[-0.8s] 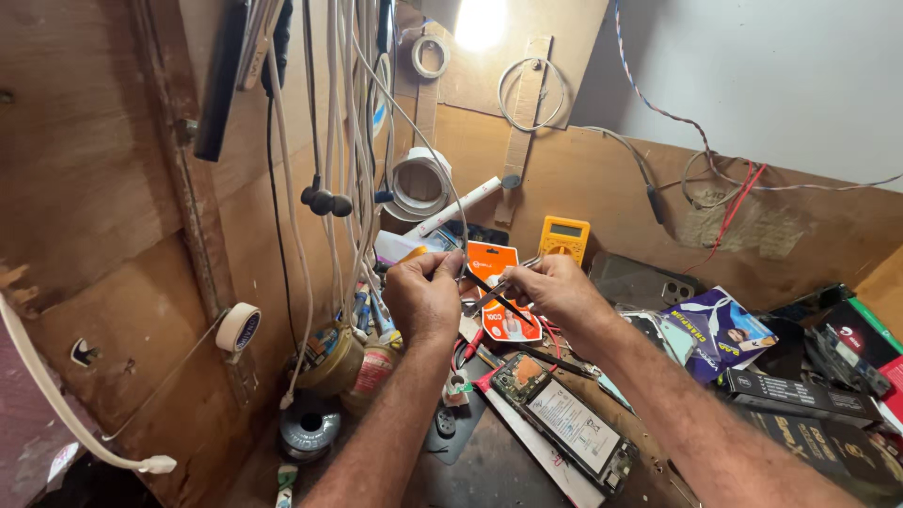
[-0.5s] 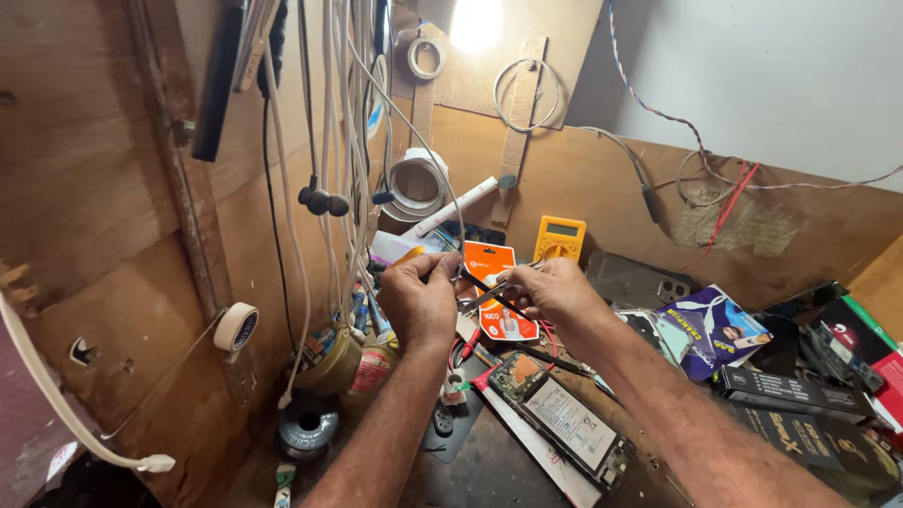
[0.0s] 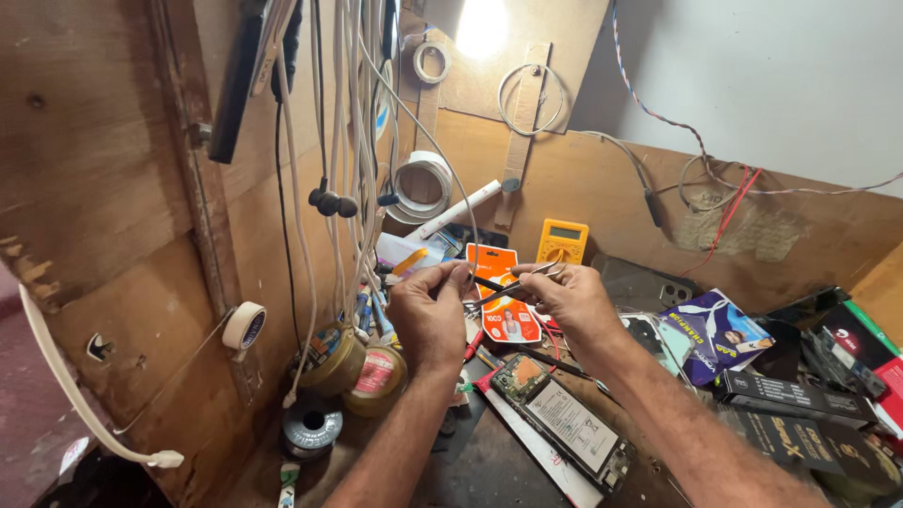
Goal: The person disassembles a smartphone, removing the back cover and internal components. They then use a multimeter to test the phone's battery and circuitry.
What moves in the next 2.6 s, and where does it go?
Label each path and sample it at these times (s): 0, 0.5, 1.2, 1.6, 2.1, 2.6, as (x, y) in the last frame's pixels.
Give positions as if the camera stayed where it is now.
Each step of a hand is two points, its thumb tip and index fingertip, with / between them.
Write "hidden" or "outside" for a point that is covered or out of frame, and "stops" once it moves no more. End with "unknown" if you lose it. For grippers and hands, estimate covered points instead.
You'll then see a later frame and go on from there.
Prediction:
metal tweezers: (514, 285) (509, 284) (570, 275) (573, 294) (576, 297) (613, 303)
left hand: (463, 264)/(464, 262) (465, 297)/(463, 290) (439, 304)/(436, 298) (421, 316)/(412, 310) (417, 323)/(414, 314) (460, 338)/(455, 323)
right hand: (524, 277)/(512, 276) (510, 286)/(506, 279) (571, 275)/(567, 271) (574, 293)/(570, 292) (576, 296)/(571, 294) (627, 289)/(616, 303)

